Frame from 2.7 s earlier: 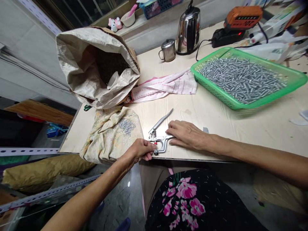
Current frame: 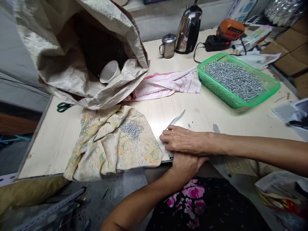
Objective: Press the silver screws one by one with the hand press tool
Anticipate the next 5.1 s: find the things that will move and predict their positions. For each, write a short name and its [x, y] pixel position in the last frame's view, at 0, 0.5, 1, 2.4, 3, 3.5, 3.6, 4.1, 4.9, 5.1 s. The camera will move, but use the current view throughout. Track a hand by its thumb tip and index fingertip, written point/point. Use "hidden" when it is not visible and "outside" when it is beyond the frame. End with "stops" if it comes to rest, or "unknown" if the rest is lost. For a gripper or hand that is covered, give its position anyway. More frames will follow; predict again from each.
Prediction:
silver hand press tool: [174, 133] [173, 136] [182, 139] [180, 130] [179, 130] [179, 132] [178, 132] [177, 133] [185, 129] [186, 129]
small silver screw: hidden hidden hidden [160, 138] [172, 143] [173, 145] [173, 145] [173, 145] hidden hidden
left hand: [207, 158]/[198, 143] [208, 159]/[197, 143] [138, 138]/[137, 139] [161, 140]/[158, 139] [176, 142]/[170, 146] [174, 144]/[173, 149] [174, 144]/[173, 148] [176, 143]/[172, 149] [190, 135]/[191, 118] [193, 133]/[195, 122]
right hand: [168, 153]/[167, 150] [173, 151]/[172, 154] [240, 112]/[228, 101] [189, 134]/[188, 136] [192, 132]/[189, 135] [188, 139]/[183, 121] [189, 139]/[180, 116] [188, 138]/[183, 120] [197, 135]/[193, 122] [196, 132]/[197, 125]

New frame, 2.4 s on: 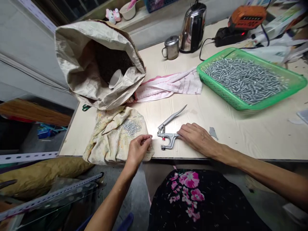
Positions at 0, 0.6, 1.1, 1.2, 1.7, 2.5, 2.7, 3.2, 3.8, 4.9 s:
silver hand press tool: [170, 131] [171, 131] [172, 132] [172, 133] [171, 134] [181, 131] [182, 131] [180, 130] [171, 130] [173, 132]
small silver screw: [152, 137] [164, 143] [165, 145] [165, 145] [165, 145] hidden hidden hidden hidden hidden
left hand: [151, 138]/[151, 137] [167, 142]/[163, 145] [167, 143]/[164, 148] [166, 143]/[164, 147] [168, 143]/[164, 148] [182, 136]/[184, 120] [186, 135]/[189, 124] [188, 131]/[187, 128] [202, 149]/[197, 133] [124, 135]/[127, 134]
right hand: [180, 135]/[181, 137] [184, 134]/[182, 137] [180, 140]/[176, 123] [182, 141]/[175, 117] [181, 139]/[177, 122] [191, 137]/[188, 124] [190, 134]/[191, 128] [188, 129]/[190, 129] [179, 111]/[178, 110] unknown

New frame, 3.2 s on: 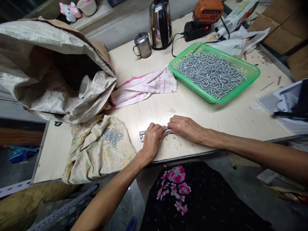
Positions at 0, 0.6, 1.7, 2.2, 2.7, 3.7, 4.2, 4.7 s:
silver hand press tool: [163, 132] [154, 132] [156, 134] [154, 135] stops
left hand: [168, 132]/[168, 129] [182, 149]/[176, 133] [106, 147]/[110, 145] [101, 147]/[105, 148] [146, 148]/[147, 147] [148, 148]/[147, 151] [149, 147]/[147, 152] [149, 147]/[146, 154]
right hand: [168, 130]/[171, 129] [158, 113]/[157, 112] unknown

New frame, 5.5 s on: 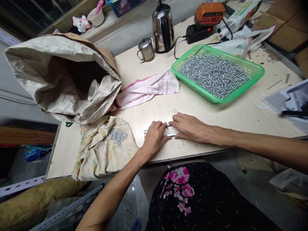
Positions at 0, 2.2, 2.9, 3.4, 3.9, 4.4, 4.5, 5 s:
silver hand press tool: [167, 132] [160, 134] [156, 134] [157, 134] [159, 137] [161, 138] [163, 138] [164, 140]
small silver screw: hidden hidden [149, 147] [152, 147] [156, 151] [157, 152] [158, 153] [159, 154]
left hand: [171, 137]/[169, 126] [120, 147]/[122, 147] [150, 147]/[148, 148] [155, 146]/[152, 149] [155, 150]/[154, 154] [158, 152]/[155, 156] [159, 153]/[156, 158] [160, 153]/[158, 157]

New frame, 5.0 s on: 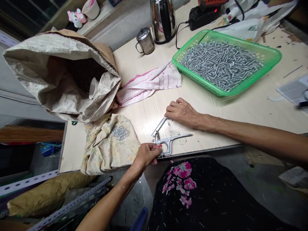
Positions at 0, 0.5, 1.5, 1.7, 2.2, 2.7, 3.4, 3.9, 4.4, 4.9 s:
silver hand press tool: [166, 136] [166, 136] [173, 132] [172, 131] [165, 129] [159, 132] [153, 142] [160, 134] stops
left hand: [162, 149]/[160, 153] [163, 149]/[161, 153] [174, 138]/[174, 122] [173, 135]/[173, 127] [178, 140]/[176, 127] [194, 154]/[185, 140] [127, 138]/[128, 138] [127, 136]/[128, 136] [127, 140]/[129, 141] [146, 146]/[147, 146]
right hand: [168, 114]/[170, 117] [179, 140]/[165, 120] [181, 138]/[176, 123] [178, 131]/[179, 127] [176, 126]/[174, 119] [157, 139]/[157, 139] [156, 124]/[153, 125] [175, 127]/[176, 126] [174, 137]/[173, 140] [173, 135]/[172, 140]

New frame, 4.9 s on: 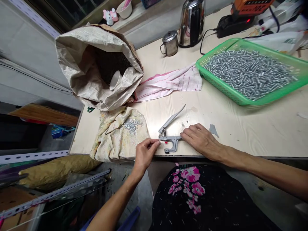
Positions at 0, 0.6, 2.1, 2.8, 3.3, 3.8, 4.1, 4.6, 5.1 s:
silver hand press tool: [171, 133] [171, 133] [178, 133] [180, 124] [179, 122] [169, 126] [170, 126] [169, 128] [169, 129]
small silver screw: [160, 141] [167, 146] hidden hidden hidden hidden hidden hidden hidden
left hand: [159, 141]/[158, 141] [168, 144]/[166, 148] [179, 142]/[176, 129] [180, 127]/[179, 120] [179, 125]/[179, 119] [196, 146]/[192, 129] [198, 148]/[190, 134] [187, 145]/[188, 135] [126, 133]/[130, 133]
right hand: [187, 135]/[185, 139] [186, 134]/[185, 139] [183, 139]/[181, 129] [186, 124]/[186, 120] [183, 123]/[184, 118] [175, 110]/[176, 110] [166, 141]/[164, 140] [164, 128]/[162, 130] [197, 118]/[190, 111]

